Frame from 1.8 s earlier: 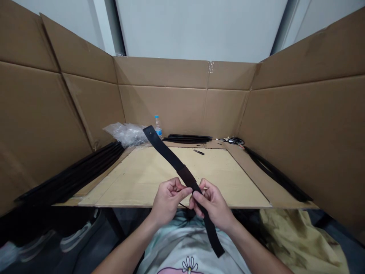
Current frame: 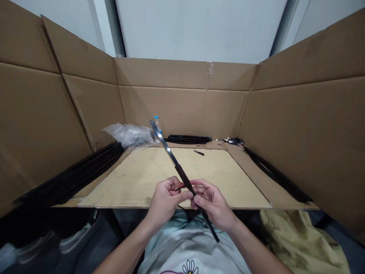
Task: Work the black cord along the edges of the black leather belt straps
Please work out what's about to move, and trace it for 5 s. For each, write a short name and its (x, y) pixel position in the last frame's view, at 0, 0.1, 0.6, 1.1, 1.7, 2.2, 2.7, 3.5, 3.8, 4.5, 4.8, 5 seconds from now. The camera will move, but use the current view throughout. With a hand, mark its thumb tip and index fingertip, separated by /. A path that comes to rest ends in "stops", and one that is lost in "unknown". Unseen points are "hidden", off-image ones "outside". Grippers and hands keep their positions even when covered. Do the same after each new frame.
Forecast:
black leather belt strap: (188, 183) (186, 184) (187, 181) (191, 186) (194, 189) (189, 188) (194, 193) (191, 189) (192, 186) (188, 185) (191, 190) (191, 187)
thin black cord: (182, 207) (182, 209) (179, 206) (180, 209) (182, 195) (182, 208) stops
left hand: (194, 193)/(183, 191) (196, 198)/(184, 192) (189, 186)/(177, 193) (194, 194)/(184, 196) (194, 194)/(182, 199) (195, 198)/(189, 191) unknown
right hand: (194, 198)/(192, 188) (191, 206)/(189, 196) (197, 191)/(199, 195) (192, 200)/(200, 197) (199, 185)/(201, 200) (191, 204)/(192, 199) (198, 186)/(197, 199) (189, 199)/(190, 193) (191, 197)/(198, 196) (194, 193)/(194, 190) (189, 206)/(195, 200) (196, 192)/(200, 199)

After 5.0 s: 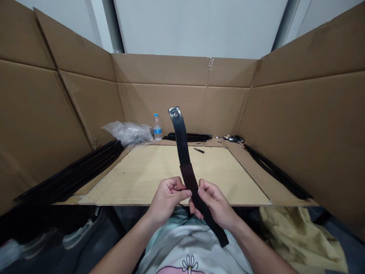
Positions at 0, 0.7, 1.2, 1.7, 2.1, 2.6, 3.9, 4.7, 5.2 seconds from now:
thin black cord: (183, 206) (181, 204) (182, 206) (182, 204) (182, 206) (182, 206) (183, 193) (182, 209) (182, 192)
left hand: (194, 193)/(182, 193) (194, 190)/(179, 188) (194, 190)/(181, 192) (194, 187)/(179, 192) (197, 199)/(184, 191) (195, 191)/(180, 193) (196, 193)/(182, 197) (197, 202)/(185, 194) (194, 193)/(179, 196)
right hand: (196, 190)/(200, 197) (191, 195)/(188, 186) (190, 196)/(199, 196) (199, 184)/(202, 195) (189, 206)/(193, 200) (197, 185)/(198, 197) (198, 185)/(202, 198) (190, 210)/(199, 198) (197, 184)/(201, 198)

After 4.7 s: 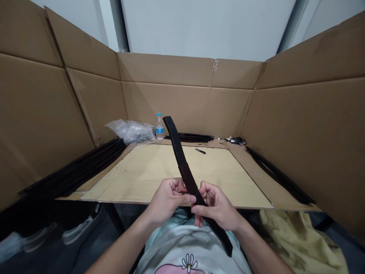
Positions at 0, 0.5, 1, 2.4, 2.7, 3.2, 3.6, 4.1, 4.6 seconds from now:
black leather belt strap: (192, 188) (193, 184) (189, 180) (189, 180) (188, 185) (194, 185) (194, 187) (190, 185) (189, 181)
thin black cord: (184, 209) (184, 192) (182, 207) (180, 206) (184, 211) (185, 192) (183, 203) (183, 207) (182, 208)
left hand: (199, 202)/(187, 193) (196, 193)/(181, 196) (197, 192)/(180, 190) (194, 188)/(177, 191) (201, 201)/(187, 193) (198, 195)/(184, 195) (191, 181)/(177, 188) (197, 190)/(184, 191) (197, 193)/(184, 193)
right hand: (192, 210)/(201, 198) (199, 184)/(202, 198) (195, 194)/(192, 185) (198, 191)/(198, 192) (193, 209)/(195, 202) (201, 184)/(202, 199) (198, 187)/(200, 190) (189, 202)/(192, 197) (200, 186)/(199, 197)

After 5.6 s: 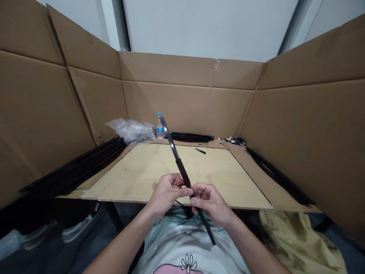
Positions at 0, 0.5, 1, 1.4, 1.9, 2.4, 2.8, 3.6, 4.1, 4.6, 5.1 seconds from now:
black leather belt strap: (187, 182) (194, 189) (188, 183) (191, 180) (190, 185) (181, 177) (181, 171) (176, 169) (178, 168) (178, 168) (181, 178)
left hand: (197, 193)/(184, 186) (194, 189)/(181, 188) (195, 187)/(182, 184) (192, 182)/(181, 184) (190, 180)/(183, 188) (182, 175)/(172, 183) (181, 170)/(178, 179) (180, 170)/(178, 177) (180, 171)/(175, 180) (178, 169)/(172, 180) (179, 174)/(175, 186)
right hand: (190, 201)/(191, 195) (190, 199)/(202, 198) (191, 194)/(190, 187) (196, 186)/(199, 188) (191, 192)/(189, 180) (196, 194)/(190, 196) (198, 190)/(191, 184) (195, 191)/(191, 185) (195, 199)/(196, 186) (199, 189)/(198, 185) (198, 205)/(198, 198)

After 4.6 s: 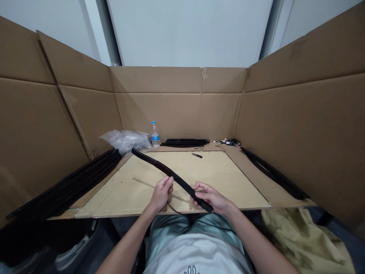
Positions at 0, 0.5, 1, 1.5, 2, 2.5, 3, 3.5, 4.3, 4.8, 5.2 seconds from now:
black leather belt strap: (174, 176) (177, 186) (175, 177) (177, 179) (177, 185) (180, 182) (177, 180) (178, 180) (178, 183) (179, 181) (181, 189)
left hand: (173, 177)/(169, 188) (175, 181)/(172, 194) (176, 179)/(171, 192) (177, 181)/(172, 194) (175, 182)/(172, 194) (177, 182)/(172, 194) (178, 183)/(172, 193) (178, 183)/(171, 194) (181, 186)/(176, 195) (181, 185)/(172, 196) (182, 188)/(174, 197)
right hand: (195, 195)/(195, 191) (195, 211)/(195, 204) (190, 193)/(198, 194) (186, 202)/(195, 195) (187, 202)/(189, 200) (188, 192)/(194, 193) (186, 192)/(187, 199) (188, 191)/(192, 195) (186, 193)/(186, 194) (186, 192)/(191, 193) (182, 206)/(183, 195)

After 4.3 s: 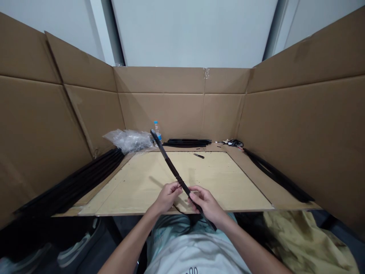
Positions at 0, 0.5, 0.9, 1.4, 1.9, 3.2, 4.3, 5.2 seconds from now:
black leather belt strap: (181, 183) (182, 181) (184, 189) (183, 182) (180, 181) (179, 181) (187, 182) (191, 185)
left hand: (184, 186)/(178, 195) (184, 185)/(175, 196) (185, 188)/(177, 197) (184, 187)/(177, 198) (185, 189)/(182, 198) (187, 192)/(185, 198) (191, 192)/(192, 194) (196, 192)/(192, 197)
right hand: (189, 193)/(189, 194) (189, 192)/(194, 193) (185, 206)/(186, 195) (187, 198)/(191, 192) (185, 205)/(190, 198) (186, 204)/(187, 191) (189, 197)/(197, 195) (194, 186)/(197, 195)

